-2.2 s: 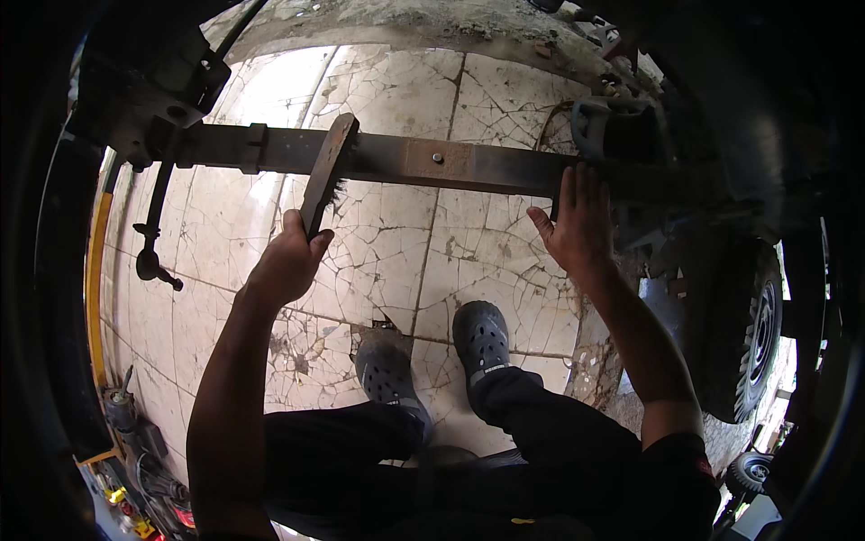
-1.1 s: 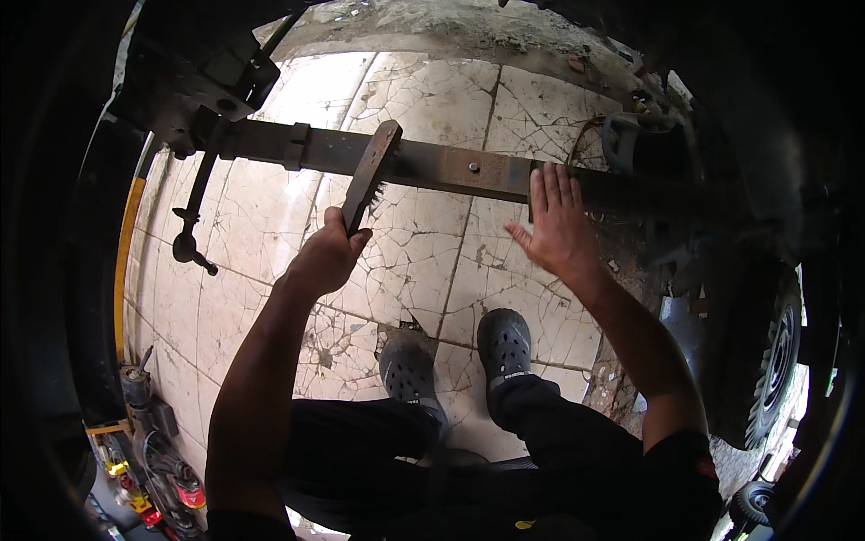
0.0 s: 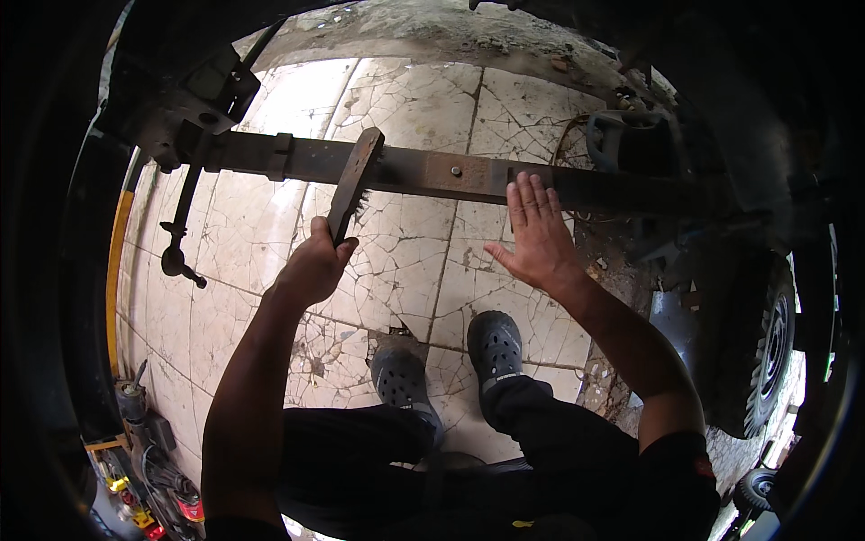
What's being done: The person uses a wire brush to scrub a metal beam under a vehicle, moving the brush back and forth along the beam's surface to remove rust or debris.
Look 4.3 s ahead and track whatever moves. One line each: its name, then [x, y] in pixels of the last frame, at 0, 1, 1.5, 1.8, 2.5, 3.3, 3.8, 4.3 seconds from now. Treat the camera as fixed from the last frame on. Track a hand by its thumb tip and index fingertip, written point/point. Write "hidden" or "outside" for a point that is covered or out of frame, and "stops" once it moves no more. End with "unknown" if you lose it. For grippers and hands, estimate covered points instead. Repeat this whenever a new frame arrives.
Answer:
wooden-handled wire brush: [353, 185] [354, 185] [356, 184] [361, 184] [330, 188] [315, 189] [317, 185] [324, 179]
reddish-brown sandpaper piece: hidden [532, 168] [513, 157] [501, 159] [507, 149] [461, 153] [431, 156] [429, 140]
left hand: [350, 240]/[328, 235] [352, 239]/[329, 236] [354, 238]/[330, 232] [358, 237]/[333, 235] [340, 222]/[314, 227] [332, 222]/[320, 235] [336, 214]/[326, 232] [341, 213]/[330, 228]

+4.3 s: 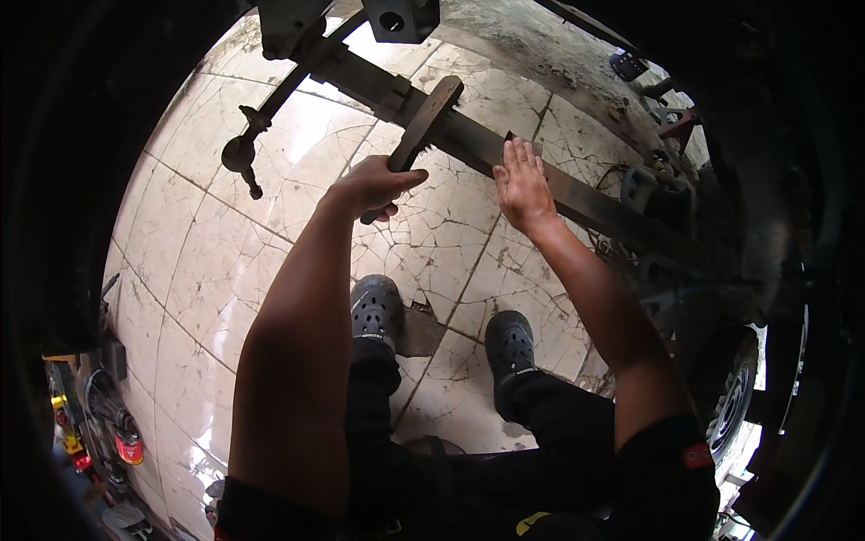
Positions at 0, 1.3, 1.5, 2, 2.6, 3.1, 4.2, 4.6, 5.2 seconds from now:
reddish-brown sandpaper piece: [516, 141] [510, 146] [518, 138] [489, 147] [544, 141] [556, 181] [556, 179] [563, 175] [536, 171]
right hand: [496, 169]/[510, 144] [482, 177]/[499, 148] [493, 161]/[510, 138] [471, 175]/[488, 144] [544, 154]/[558, 135] [535, 214]/[547, 186] [543, 214]/[554, 186] [549, 208]/[557, 180] [521, 218]/[526, 184]

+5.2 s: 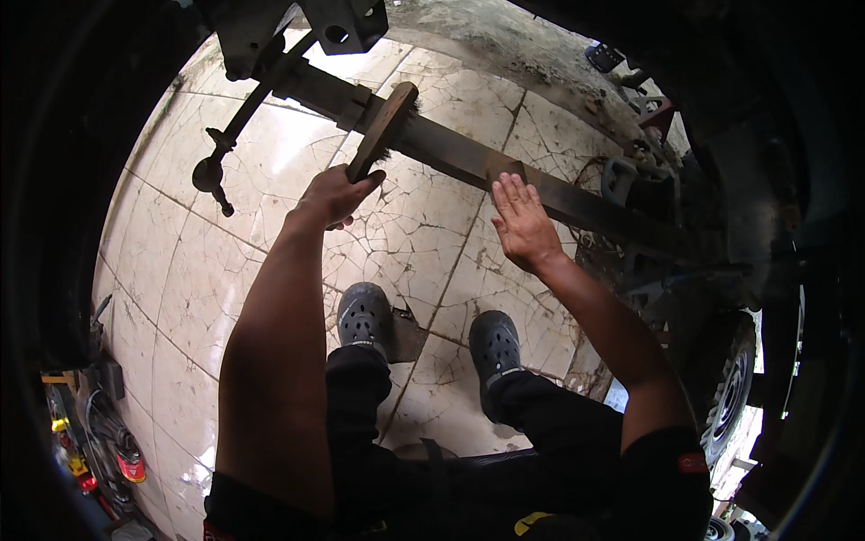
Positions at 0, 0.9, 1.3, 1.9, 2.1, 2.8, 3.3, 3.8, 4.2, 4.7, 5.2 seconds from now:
reddish-brown sandpaper piece: [506, 170] [551, 188] [493, 157] [478, 163] [499, 175] [545, 196] [528, 189] [511, 182] [536, 194] [546, 193] [582, 209]
right hand: [494, 219]/[497, 184] [522, 220]/[523, 186] [475, 199]/[477, 162] [472, 211]/[469, 178] [492, 220]/[487, 187] [516, 224]/[514, 190] [472, 185]/[469, 145] [491, 220]/[486, 186] [513, 228]/[509, 195] [516, 225]/[516, 191] [576, 209]/[577, 180]

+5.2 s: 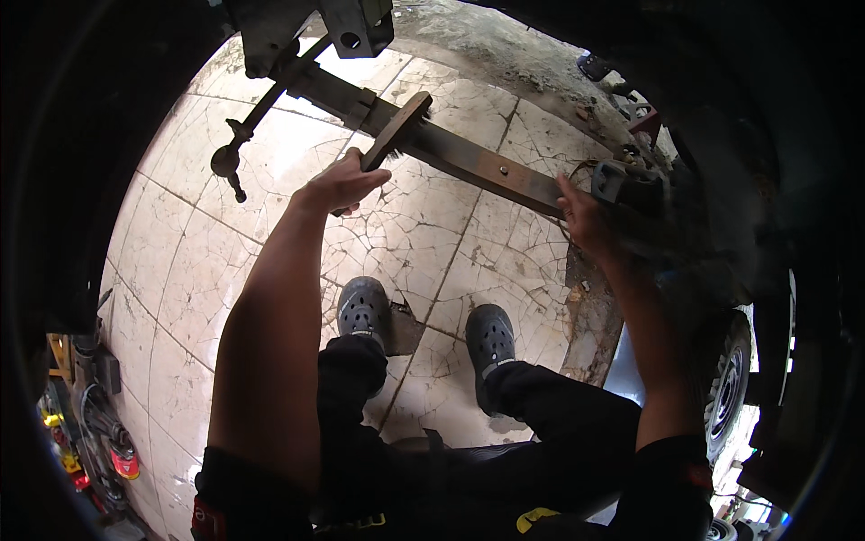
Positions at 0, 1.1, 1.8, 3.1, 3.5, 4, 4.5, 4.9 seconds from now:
wooden-handled wire brush: [389, 138] [521, 198] [471, 151] [495, 169] [488, 153] [512, 159] [525, 174] [529, 201]
reddish-brown sandpaper piece: [565, 200] [623, 250] [629, 244] [631, 240] [619, 239] stops
left hand: [389, 173]/[364, 175] [504, 234]/[491, 206] [465, 184]/[449, 152] [489, 213]/[473, 174] [485, 191]/[470, 157] [505, 192]/[495, 157] [514, 215]/[509, 179] [509, 246]/[506, 208]
right hand: [560, 200]/[560, 174] [649, 240]/[638, 220] [656, 235]/[647, 215] [663, 239]/[653, 218] [645, 235]/[635, 216] [643, 231]/[633, 215] [644, 232]/[631, 216] [646, 227]/[637, 212]

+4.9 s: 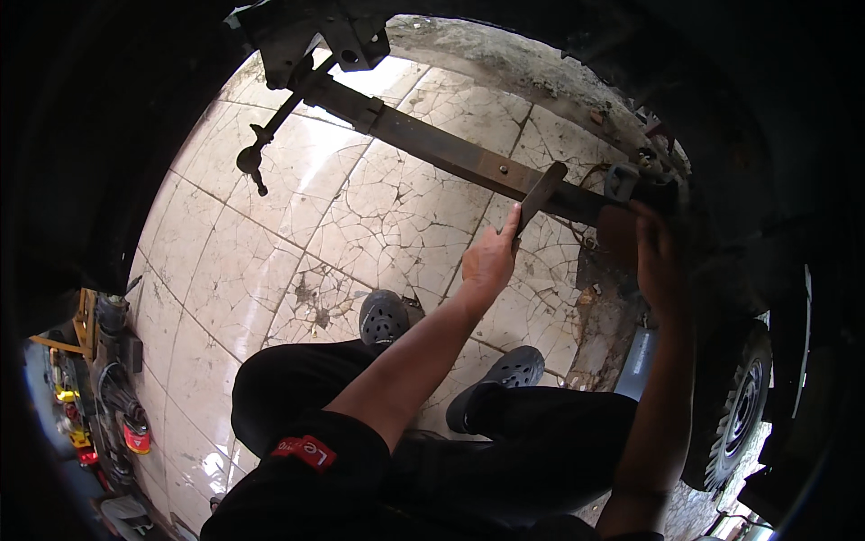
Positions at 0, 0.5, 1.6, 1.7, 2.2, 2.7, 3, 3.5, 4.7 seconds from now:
wooden-handled wire brush: [535, 200] [433, 132] [508, 185] [488, 169] [481, 168] [497, 172] [506, 164] [585, 211] [384, 134]
reddish-brown sandpaper piece: [618, 233] [640, 239] [628, 236] [630, 238] [625, 233] [626, 235] [668, 253] [690, 266] [632, 225]
left hand: [516, 243]/[513, 207] [433, 170]/[415, 137] [484, 226]/[490, 187] [472, 204]/[471, 166] [471, 209]/[461, 171] [482, 218]/[477, 178] [494, 209]/[485, 168] [563, 249]/[565, 208] [380, 170]/[365, 133]
right hand: [642, 219]/[635, 206] [667, 229]/[661, 214] [657, 223]/[647, 208] [661, 226]/[651, 211] [656, 221]/[645, 208] [657, 223]/[651, 209] [695, 243]/[687, 231] [721, 260]/[713, 248] [659, 205]/[651, 199]

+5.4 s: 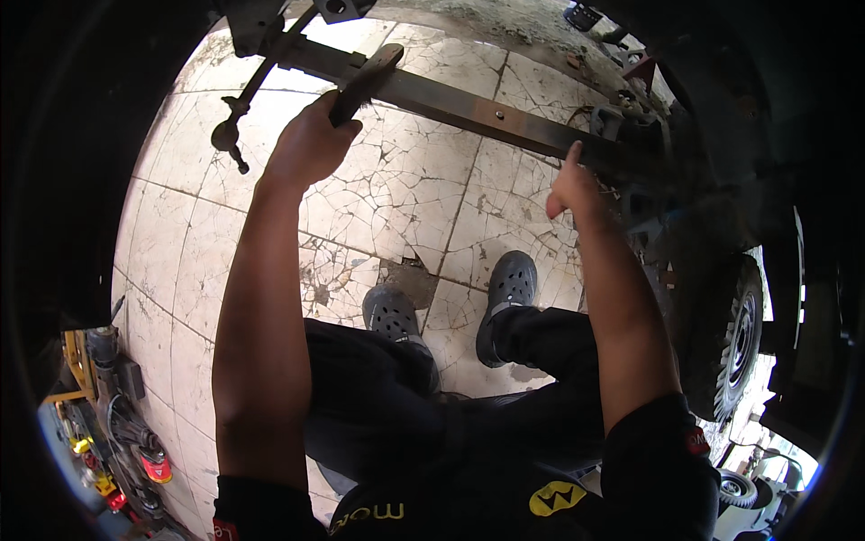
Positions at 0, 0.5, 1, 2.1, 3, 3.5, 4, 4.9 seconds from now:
reddish-brown sandpaper piece: hidden hidden [445, 95] [470, 89] [463, 88] [459, 88] [461, 89] [431, 92]
left hand: [356, 123]/[341, 104] [350, 119]/[336, 103] [339, 125]/[325, 111] [351, 120]/[341, 103] [356, 119]/[352, 108] [356, 124]/[344, 121] [356, 119]/[336, 110] [351, 120]/[323, 127]
right hand: [560, 180]/[579, 147] [468, 111]/[478, 77] [414, 115]/[428, 89] [442, 111]/[456, 88] [456, 110]/[465, 87] [437, 108]/[449, 84] [439, 110]/[454, 87] [429, 113]/[442, 89]

